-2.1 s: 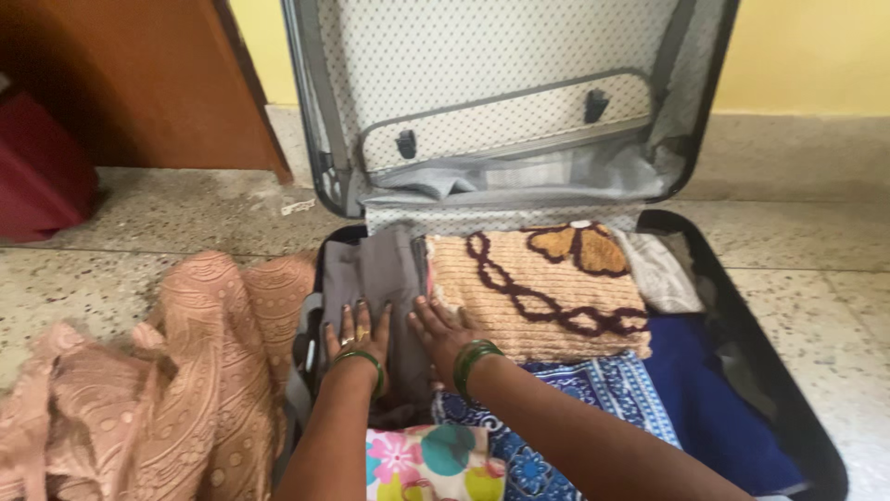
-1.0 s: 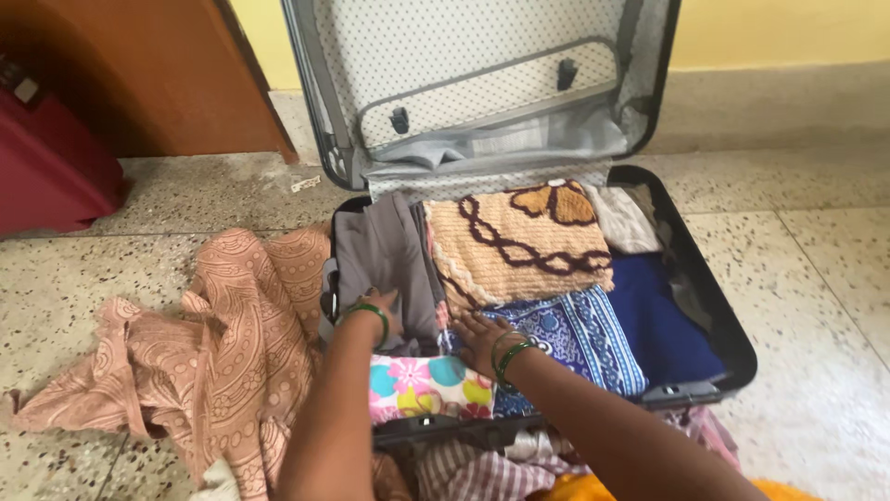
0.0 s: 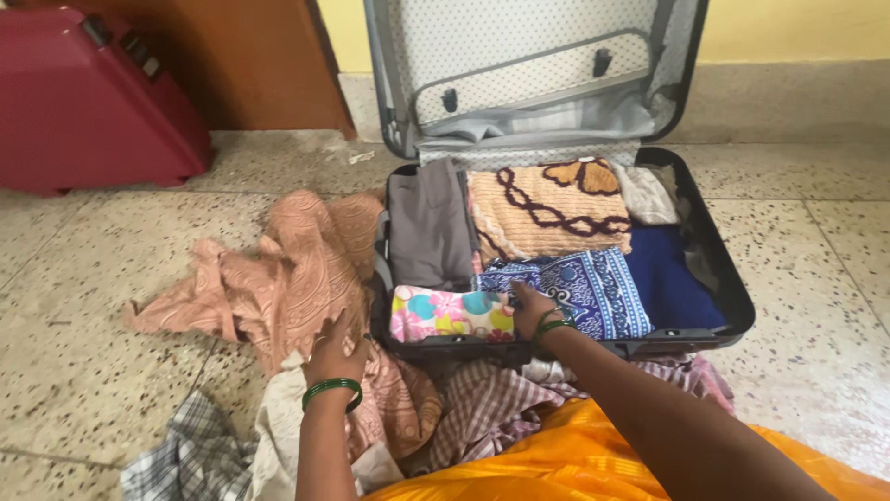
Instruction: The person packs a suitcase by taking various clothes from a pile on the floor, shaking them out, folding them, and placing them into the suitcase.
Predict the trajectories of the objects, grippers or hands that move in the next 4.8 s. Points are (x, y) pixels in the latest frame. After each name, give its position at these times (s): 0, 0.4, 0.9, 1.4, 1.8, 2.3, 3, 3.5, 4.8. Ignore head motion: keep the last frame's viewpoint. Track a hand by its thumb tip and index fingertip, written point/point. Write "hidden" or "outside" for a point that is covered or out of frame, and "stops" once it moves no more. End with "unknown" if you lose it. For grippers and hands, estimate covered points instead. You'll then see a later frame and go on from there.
cream lace cloth: (285, 445) (278, 474) outside outside outside (297, 366) (446, 230) (565, 243) (557, 254)
left hand: (367, 339)/(344, 307) (321, 380)/(272, 365) (312, 387)/(277, 384) (281, 382)/(276, 376) (274, 371)/(270, 368) (166, 323)/(154, 315) (405, 288)/(342, 234) (575, 295)/(553, 241) (650, 134)/(647, 124)
right hand: (512, 307)/(512, 281) (445, 332)/(423, 292) (361, 410)/(338, 375) (337, 421)/(328, 378) (322, 446)/(318, 383) (280, 451)/(290, 335) (517, 156)/(515, 143) (678, 227)/(674, 221) (732, 205)/(714, 186)

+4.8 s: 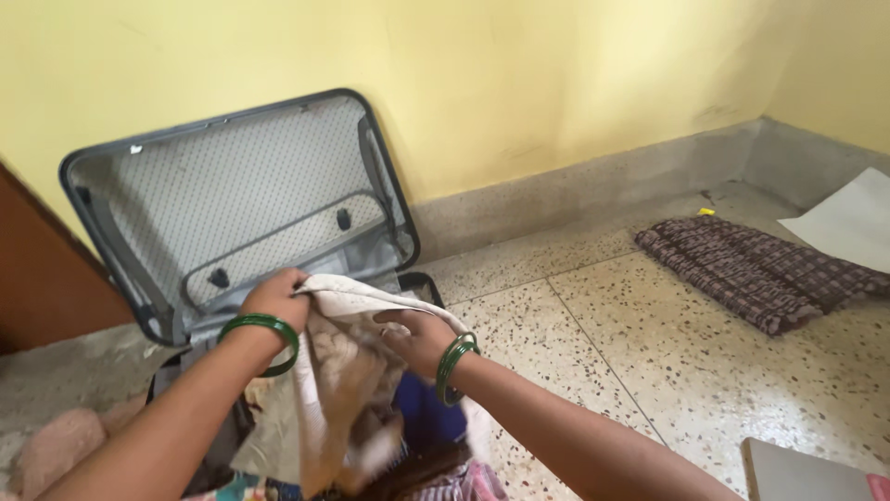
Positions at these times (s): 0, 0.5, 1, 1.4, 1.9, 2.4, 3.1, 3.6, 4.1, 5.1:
cream lace cloth: (341, 390) (341, 349) (310, 364) (321, 347) (326, 335) (353, 340) (360, 341) (367, 336) (384, 378) (404, 362)
left hand: (308, 294)/(312, 282) (329, 300)/(294, 261) (291, 271)/(296, 270) (317, 275)/(328, 273) (308, 264)/(313, 255) (360, 301)/(364, 291) (308, 280)/(321, 261) (306, 240)/(311, 235) (413, 284)/(409, 283) (362, 314)/(366, 312)
right hand: (383, 335)/(380, 317) (352, 266)/(409, 230) (322, 307)/(334, 252) (338, 323)/(341, 296) (335, 343)/(337, 321) (373, 317)/(378, 275) (427, 275)/(418, 276) (461, 283)/(469, 263) (411, 295)/(414, 278) (477, 282)/(481, 268)

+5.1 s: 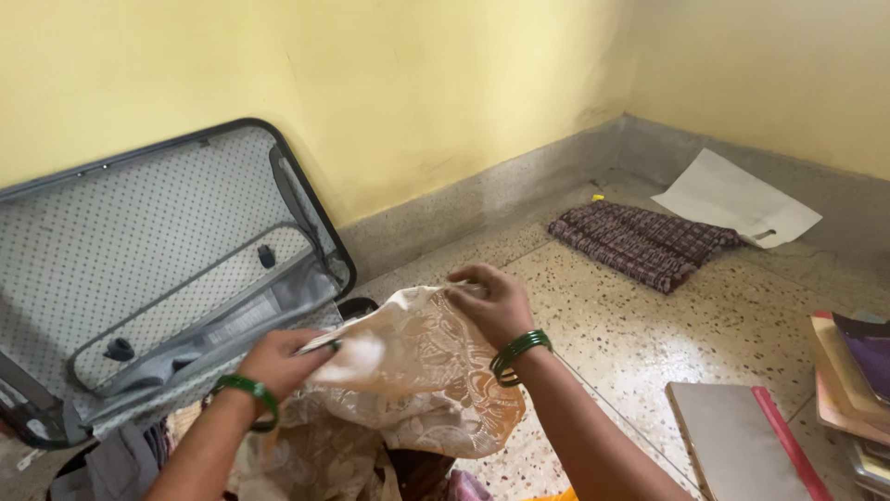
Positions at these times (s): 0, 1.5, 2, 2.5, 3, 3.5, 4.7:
cream lace cloth: (389, 390) (337, 318) (346, 383) (324, 314) (304, 327) (318, 335) (291, 383)
left hand: (332, 351)/(333, 348) (174, 299)/(173, 276) (283, 265)/(272, 255) (164, 320)/(160, 291) (94, 348)/(86, 334) (55, 423)/(18, 405) (65, 270)/(70, 280)
right hand: (450, 293)/(450, 280) (392, 170)/(390, 165) (286, 288)/(284, 253) (322, 172)/(322, 161) (398, 147)/(393, 149) (406, 145)/(405, 151) (188, 214)/(160, 191)

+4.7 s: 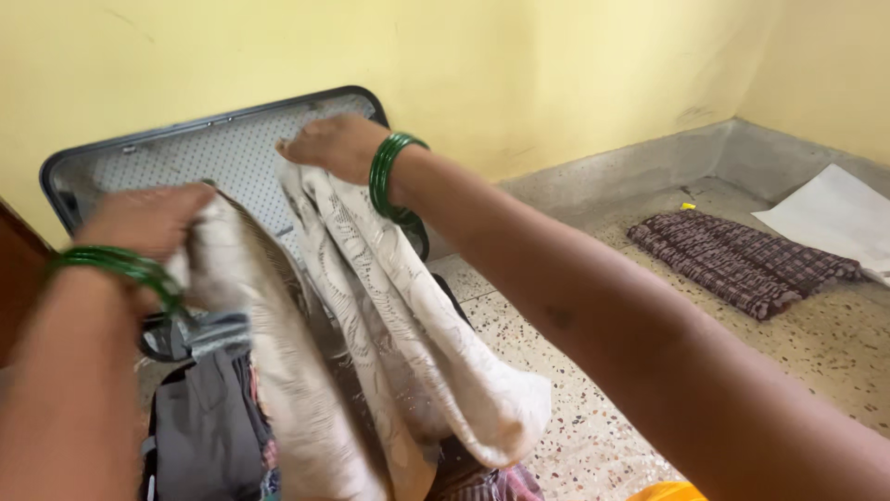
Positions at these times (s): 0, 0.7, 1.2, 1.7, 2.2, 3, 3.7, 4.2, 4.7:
cream lace cloth: (369, 334) (393, 401) (395, 392) (387, 395) (397, 389) (389, 391) (392, 387) stops
left hand: (203, 195)/(203, 205) (297, 287)/(300, 282) (287, 292)/(286, 282) (291, 285)/(292, 288) (323, 265)/(329, 251) (293, 252)/(296, 240) (300, 256)/(306, 253) (297, 251)/(302, 249) (307, 246)/(312, 246)
right hand: (302, 161)/(281, 137) (327, 242)/(336, 241) (395, 243)/(403, 220) (398, 273)/(409, 229) (338, 261)/(334, 226) (318, 271)/(306, 266) (332, 251)/(319, 246) (332, 242)/(320, 233) (318, 251)/(309, 244)

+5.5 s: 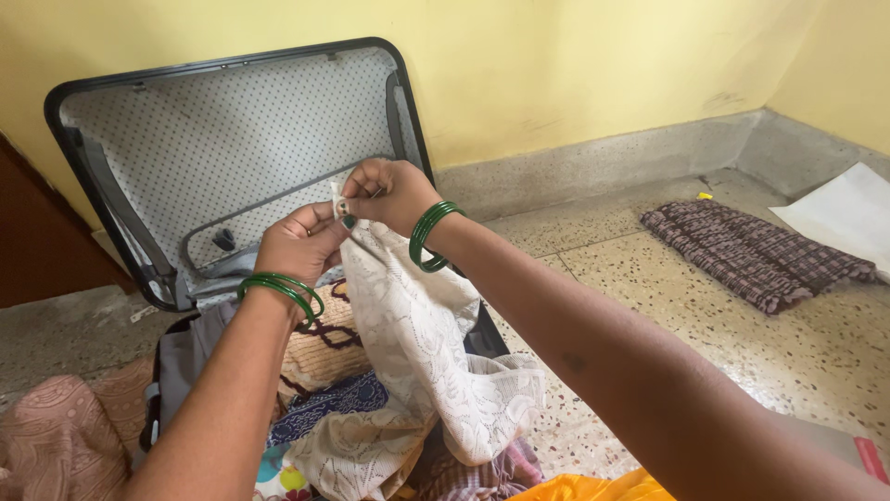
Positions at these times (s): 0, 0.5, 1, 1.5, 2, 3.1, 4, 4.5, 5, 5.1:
cream lace cloth: (417, 359) (416, 356) (410, 345) (408, 348) (410, 348) (415, 354) (416, 354) (410, 349) (397, 336) (392, 333)
left hand: (346, 218)/(349, 213) (341, 217)/(350, 210) (321, 200)/(329, 192) (320, 201)/(327, 191) (317, 204)/(321, 197) (317, 207)/(326, 204) (320, 213)/(327, 208) (310, 207)/(316, 203) (282, 174)/(290, 171) (274, 167)/(280, 165)
right hand: (346, 207)/(349, 199) (348, 194)/(354, 212) (363, 219)/(343, 195) (365, 235)/(367, 204) (358, 232)/(361, 197) (350, 211)/(347, 205) (360, 220)/(346, 203) (376, 223)/(371, 225) (378, 233)/(367, 230) (380, 223)/(371, 223)

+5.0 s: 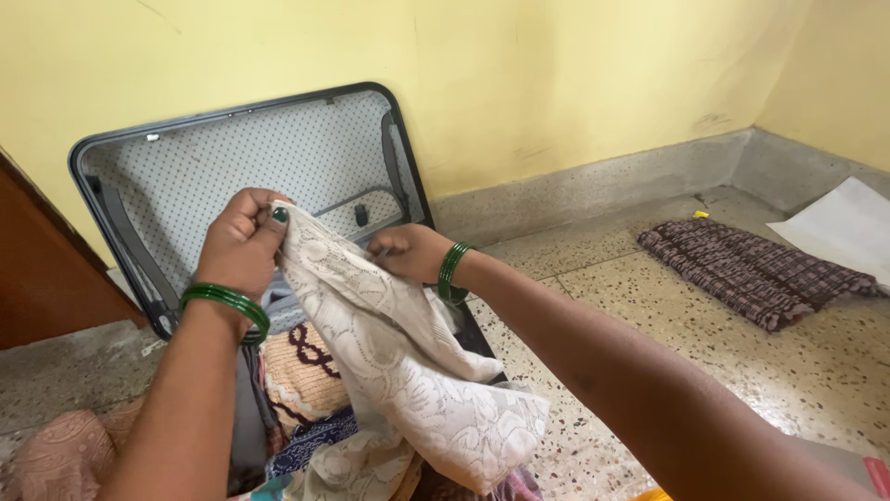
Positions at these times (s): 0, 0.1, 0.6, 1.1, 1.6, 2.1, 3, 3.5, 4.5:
cream lace cloth: (396, 362) (391, 359) (379, 347) (367, 352) (366, 362) (366, 372) (363, 378) (364, 379) (381, 392)
left hand: (285, 212)/(292, 209) (278, 207)/(283, 204) (249, 165)/(252, 158) (236, 138)/(238, 132) (194, 174)/(194, 171) (189, 184)/(190, 182) (177, 193)/(180, 189) (188, 205)/(188, 200) (218, 287)/(214, 275)
right hand: (377, 263)/(366, 261) (379, 253)/(370, 253) (382, 274)/(371, 272) (384, 295)/(367, 282) (388, 293)/(383, 297) (378, 313)/(378, 307) (383, 322)/(382, 314) (397, 331)/(398, 312) (426, 334)/(428, 329)

